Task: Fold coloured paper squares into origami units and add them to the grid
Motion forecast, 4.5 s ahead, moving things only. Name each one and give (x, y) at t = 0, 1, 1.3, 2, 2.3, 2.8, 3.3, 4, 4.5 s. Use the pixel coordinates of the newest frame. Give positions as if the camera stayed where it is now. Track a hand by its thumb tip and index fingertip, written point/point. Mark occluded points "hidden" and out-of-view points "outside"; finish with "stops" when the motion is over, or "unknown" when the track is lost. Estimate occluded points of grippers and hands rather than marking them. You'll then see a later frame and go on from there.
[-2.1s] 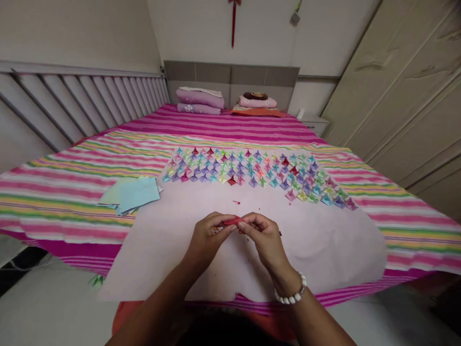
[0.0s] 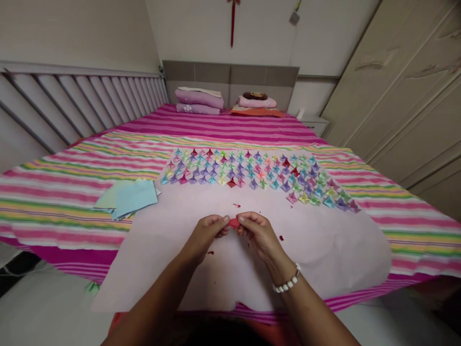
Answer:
red origami unit: (234, 223) (227, 202) (226, 202) (225, 205) (224, 205) (226, 205) (227, 202) (282, 193) (281, 195)
left hand: (230, 215)/(228, 228) (226, 203)/(229, 204) (224, 201)/(225, 203) (220, 201)/(222, 200) (218, 204)/(226, 203) (218, 205)/(226, 202) (222, 203)/(227, 198) (207, 222)/(209, 221) (207, 226)/(208, 225)
right hand: (238, 218)/(238, 218) (229, 202)/(228, 201) (229, 201)/(229, 203) (233, 206)/(230, 205) (234, 206)/(229, 206) (233, 208)/(225, 204) (234, 207)/(227, 208) (286, 199)/(281, 198) (285, 200)/(280, 198)

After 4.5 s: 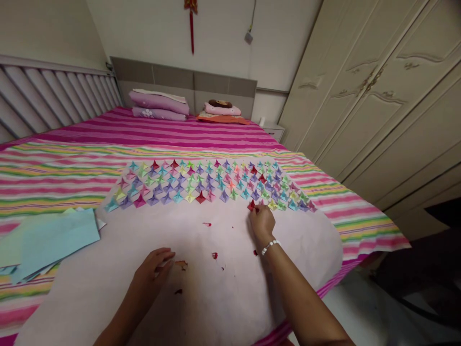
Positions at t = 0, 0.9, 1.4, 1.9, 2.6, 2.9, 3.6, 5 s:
left hand: (171, 259)/(174, 256) (162, 267)/(165, 262) (162, 268)/(166, 263) (163, 271)/(166, 266) (165, 271)/(167, 268) (164, 271)/(167, 267) (168, 272)/(169, 268) (92, 242)/(80, 231)
right hand: (255, 210)/(251, 209) (255, 212)/(255, 207) (253, 209)/(250, 205) (261, 210)/(262, 204) (264, 209)/(261, 205) (268, 208)/(269, 201) (272, 206)/(272, 202) (222, 240)/(226, 229)

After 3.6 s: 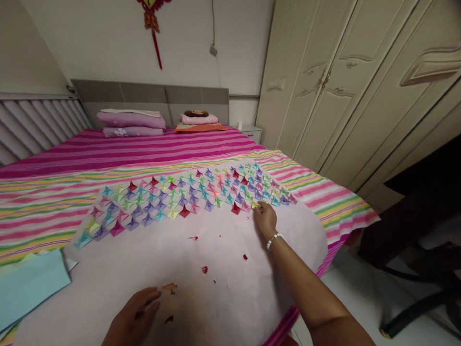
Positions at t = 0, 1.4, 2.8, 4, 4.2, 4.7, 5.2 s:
light blue paper square: (29, 285) (16, 292) (125, 343) (151, 337) (151, 336) outside (145, 331)
left hand: (157, 300)/(158, 295) (63, 288)/(47, 278) (125, 300)/(149, 278) (128, 325)/(140, 309) (131, 319)/(144, 295) (130, 299)/(139, 303) (144, 321)/(134, 280)
right hand: (257, 207)/(257, 203) (212, 252)/(215, 239) (165, 325)/(163, 283) (192, 285)/(191, 278) (193, 280)/(196, 272) (193, 283)/(191, 252) (189, 300)/(190, 277)

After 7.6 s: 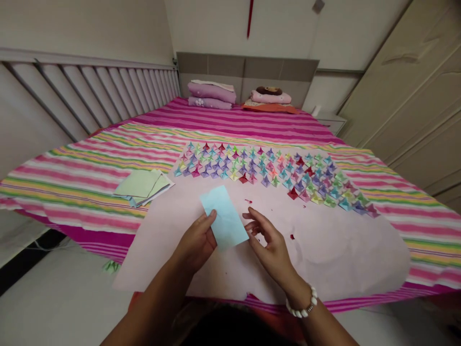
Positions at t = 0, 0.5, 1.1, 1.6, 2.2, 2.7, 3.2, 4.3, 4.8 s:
light blue paper square: (225, 218) (228, 221) (227, 218) (229, 231) (244, 217) (224, 217) (227, 225) (241, 231) (244, 241)
left hand: (219, 210)/(226, 208) (225, 215)/(235, 214) (229, 219)/(236, 219) (228, 220)/(234, 222) (220, 221)/(235, 215) (221, 216)/(227, 215) (231, 231)/(236, 221) (235, 236)/(236, 220) (238, 235)/(237, 239)
right hand: (248, 232)/(248, 209) (241, 241)/(235, 235) (242, 229)/(241, 232) (257, 223)/(248, 213) (251, 218)/(255, 220) (240, 240)/(255, 205) (234, 244)/(233, 240) (242, 225)/(238, 223) (240, 225)/(242, 217)

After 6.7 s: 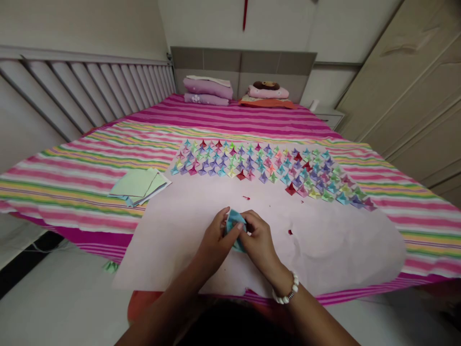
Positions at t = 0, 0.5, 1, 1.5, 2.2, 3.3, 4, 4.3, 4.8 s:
light blue paper square: (236, 227) (237, 231) (234, 211) (236, 213) (233, 224) (236, 218) stops
left hand: (240, 224)/(231, 209) (228, 229)/(236, 218) (223, 205)/(233, 207) (238, 226)/(239, 227) (232, 213)/(230, 219) (235, 231)/(234, 225) (229, 228)/(237, 221) (225, 228)/(238, 226) (233, 226)/(235, 221)
right hand: (237, 224)/(233, 226) (243, 226)/(238, 220) (243, 223)/(240, 212) (239, 221)/(239, 221) (230, 235)/(231, 237) (237, 227)/(236, 229) (239, 224)/(238, 232) (245, 223)/(244, 236) (236, 224)/(237, 226)

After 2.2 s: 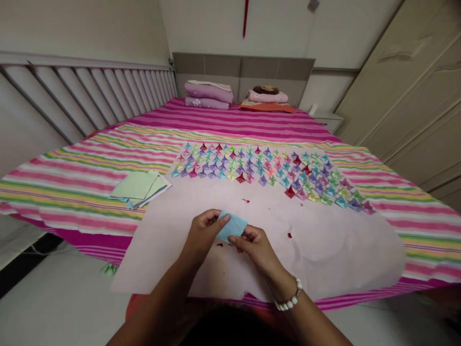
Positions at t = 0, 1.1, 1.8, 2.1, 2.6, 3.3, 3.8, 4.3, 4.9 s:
left hand: (232, 216)/(229, 222) (234, 234)/(233, 228) (229, 231)/(237, 224) (224, 231)/(237, 229) (232, 229)/(234, 224) (234, 233)/(236, 221) (233, 230)/(237, 226) (228, 235)/(229, 228) (221, 235)/(222, 227)
right hand: (229, 238)/(231, 240) (236, 230)/(235, 232) (239, 227)/(237, 235) (244, 226)/(243, 239) (236, 227)/(236, 229) (238, 229)/(241, 230) (238, 231)/(243, 217) (241, 230)/(243, 227) (240, 233)/(241, 222)

